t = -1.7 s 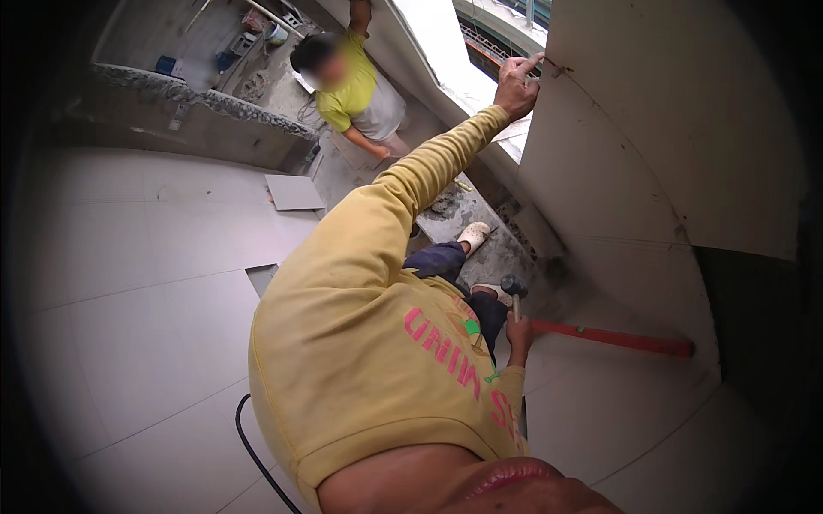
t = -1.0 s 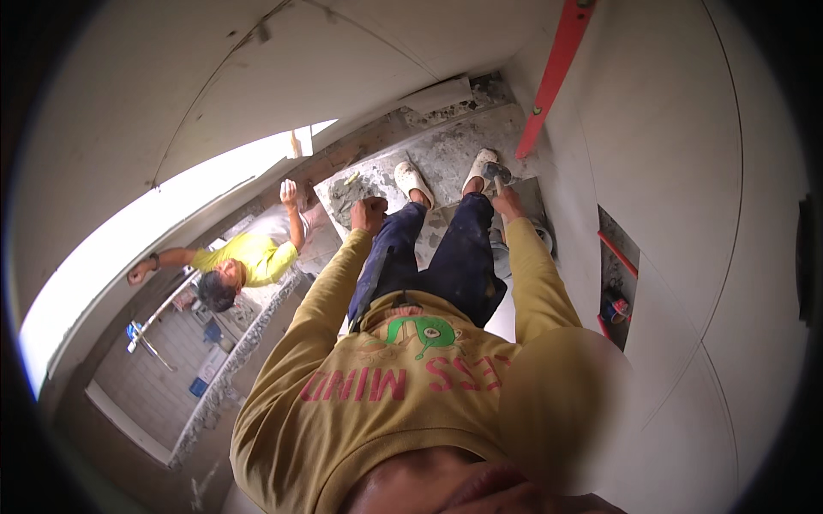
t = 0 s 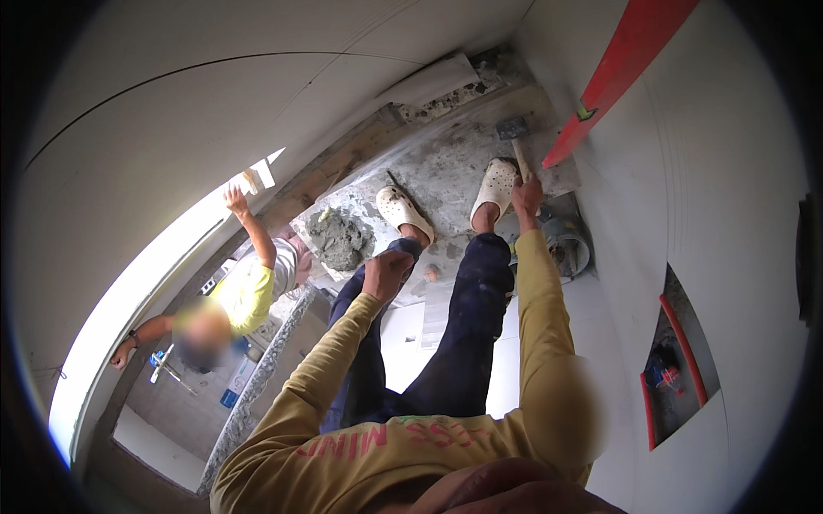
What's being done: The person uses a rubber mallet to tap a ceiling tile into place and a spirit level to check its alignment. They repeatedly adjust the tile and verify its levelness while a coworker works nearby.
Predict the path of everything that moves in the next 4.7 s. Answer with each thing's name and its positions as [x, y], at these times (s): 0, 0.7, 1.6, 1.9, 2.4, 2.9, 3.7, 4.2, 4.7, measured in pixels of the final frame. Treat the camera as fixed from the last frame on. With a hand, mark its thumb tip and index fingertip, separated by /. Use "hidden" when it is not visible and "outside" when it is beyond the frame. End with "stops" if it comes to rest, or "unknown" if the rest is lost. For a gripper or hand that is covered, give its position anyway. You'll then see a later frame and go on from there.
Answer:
red spirit level: [602, 93] [602, 93] [618, 55] [617, 61] [651, 102] hidden [110, 456] [85, 457] hidden
left hand: [408, 261]/[407, 263] [448, 387]/[441, 324] [358, 310]/[360, 297] [346, 310]/[353, 301] [349, 315]/[349, 310] outside unknown
right hand: [516, 177]/[525, 174] [471, 276]/[422, 263] [615, 40]/[664, 41] [601, 34]/[631, 40] [636, 86]/[663, 83] unknown

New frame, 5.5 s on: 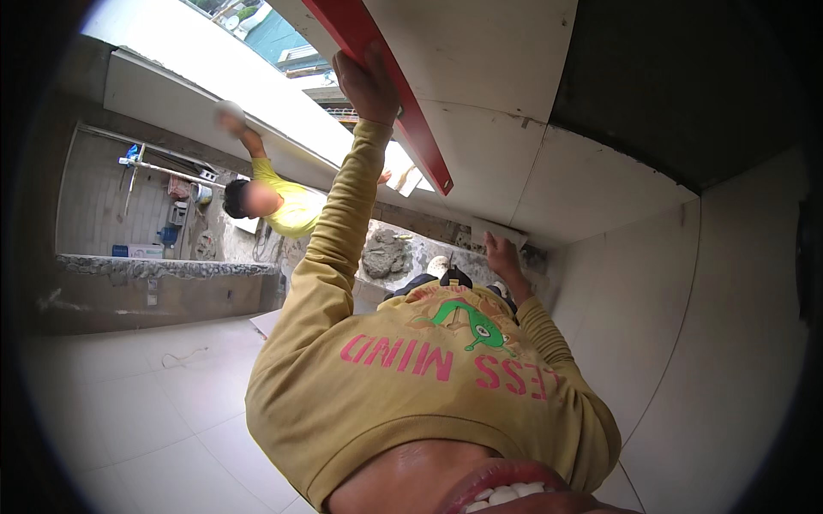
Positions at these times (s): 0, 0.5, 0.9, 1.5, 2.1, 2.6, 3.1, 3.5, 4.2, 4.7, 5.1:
red spirit level: [392, 93] [402, 79] [406, 75] [380, 58] [377, 59] [365, 41] [363, 24] [375, 52] [444, 132] [580, 224] [603, 243]
left hand: [375, 46]/[359, 46] [383, 25]/[362, 30] [387, 21]/[357, 30] [370, 23]/[340, 31] [366, 24]/[341, 34] [371, 29]/[338, 36] [380, 25]/[356, 30] [373, 27]/[338, 34] [441, 135]/[435, 118] [575, 262]/[575, 253] [593, 267]/[591, 258]
right hand: [486, 232]/[489, 244] [491, 221]/[493, 230] [493, 225]/[497, 234] [499, 221]/[499, 227] [505, 227]/[506, 231] [501, 225]/[501, 230] [497, 230]/[498, 238] [499, 238]/[501, 243] [489, 237]/[508, 220] [557, 274]/[575, 274] [561, 282]/[576, 285]

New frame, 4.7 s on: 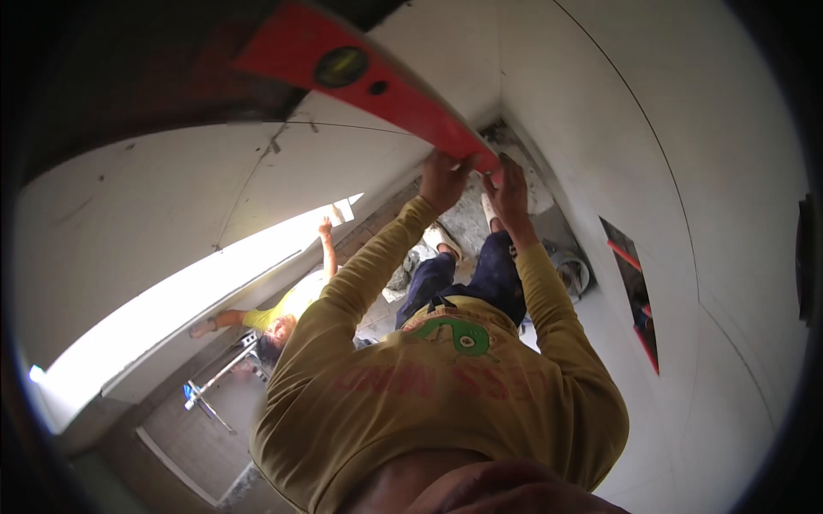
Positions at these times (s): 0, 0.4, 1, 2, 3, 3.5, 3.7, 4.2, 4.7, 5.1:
rubber mallet with wooden handle: [504, 183] [504, 183] [504, 183] [506, 182] [488, 188] [480, 185] [475, 187] [367, 155] [132, 64] hidden
red spirit level: [437, 126] [494, 99] [498, 84] [489, 121] stops
left hand: [474, 160]/[468, 150] [506, 132]/[498, 124] [509, 117]/[503, 110] [494, 141]/[485, 128] [218, 354]/[211, 350] unknown
right hand: [486, 173]/[500, 155] [509, 161]/[524, 148] [513, 153]/[525, 143] [513, 201]/[517, 203] [479, 203]/[488, 203] [469, 208]/[481, 202] [463, 210]/[476, 208] [324, 235]/[337, 208] [127, 178]/[138, 130] [119, 105]/[147, 60]

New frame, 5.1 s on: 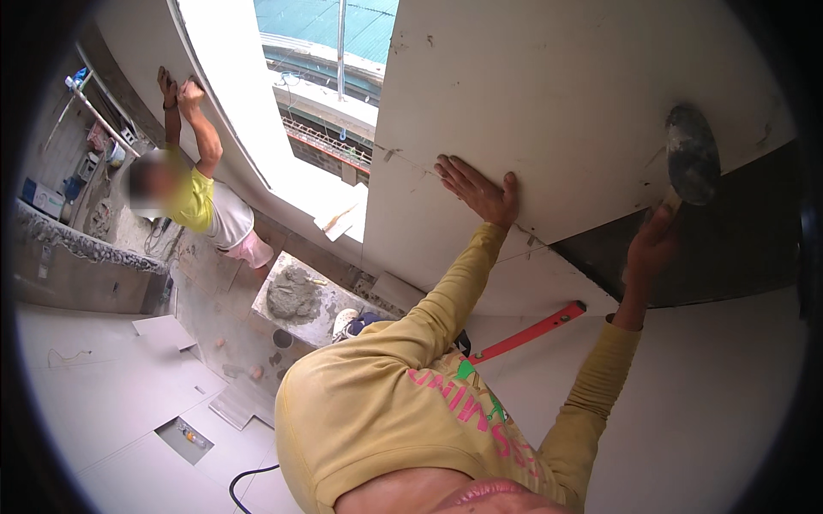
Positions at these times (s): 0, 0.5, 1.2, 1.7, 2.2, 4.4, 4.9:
rubber mallet with wooden handle: [685, 173] [707, 199] [694, 174] [686, 237] [658, 179] [583, 49] [692, 203]
left hand: [512, 172]/[449, 159] [513, 176]/[449, 160] [520, 175]/[455, 161] [524, 179]/[457, 162] [531, 179]/[455, 156] [549, 163]/[463, 108] [571, 159]/[493, 78]
right hand: [660, 209]/[655, 208] [674, 230]/[660, 233] [664, 225]/[654, 225] [639, 244]/[639, 233] [637, 233]/[627, 218] [567, 99]/[572, 130] [637, 173]/[623, 175]

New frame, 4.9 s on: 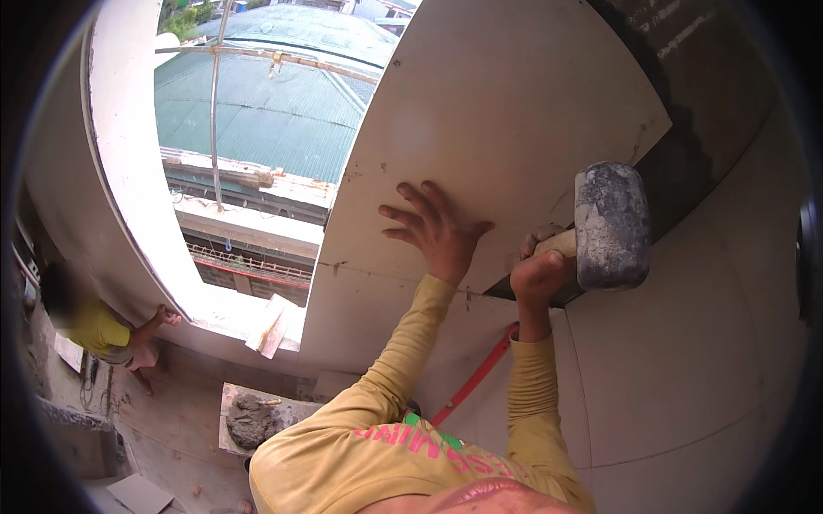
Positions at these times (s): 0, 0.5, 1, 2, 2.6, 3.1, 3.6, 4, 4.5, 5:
rubber mallet with wooden handle: [594, 234] [545, 172] [609, 235] [568, 225] [554, 206] [524, 254] [486, 216] [496, 205] [459, 250] [454, 241]
left hand: [489, 226]/[422, 184] [488, 224]/[421, 182] [516, 206]/[452, 160] [459, 263]/[407, 229] [456, 263]/[396, 235] [438, 276]/[373, 264] [439, 277]/[375, 266] [439, 280]/[375, 269] [430, 281]/[380, 270] [435, 285]/[377, 272]
right hand: [557, 234]/[542, 232] [533, 215]/[521, 224] [582, 237]/[564, 231] [547, 252]/[539, 250] [539, 235]/[533, 236] [511, 262]/[509, 256] [487, 255]/[494, 254] [492, 245]/[497, 247] [464, 280]/[477, 275] [466, 269]/[478, 270]

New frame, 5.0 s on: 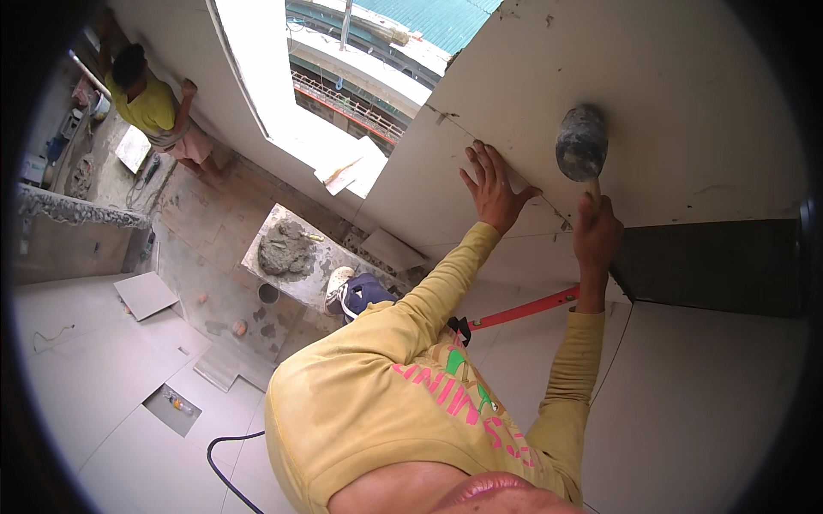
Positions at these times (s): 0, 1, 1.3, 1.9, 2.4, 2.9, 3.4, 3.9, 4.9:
rubber mallet with wooden handle: [585, 159] [660, 204] [652, 233] [629, 254] [674, 187] [687, 206] [737, 217] [528, 326] [483, 347]
left hand: [538, 195]/[485, 148] [556, 201]/[499, 150] [507, 174]/[459, 132] [647, 125]/[611, 64] [592, 145]/[631, 73] [594, 146]/[634, 75] [673, 158]/[720, 84] [564, 145]/[548, 98] [502, 149]/[453, 127]
right hand: [584, 194]/[592, 205] [645, 227]/[636, 230] [632, 255]/[611, 258] [612, 274]/[586, 275] [648, 221]/[639, 218] [682, 222]/[669, 213] [720, 230]/[696, 215] [515, 330]/[508, 335] [477, 360]/[473, 366]

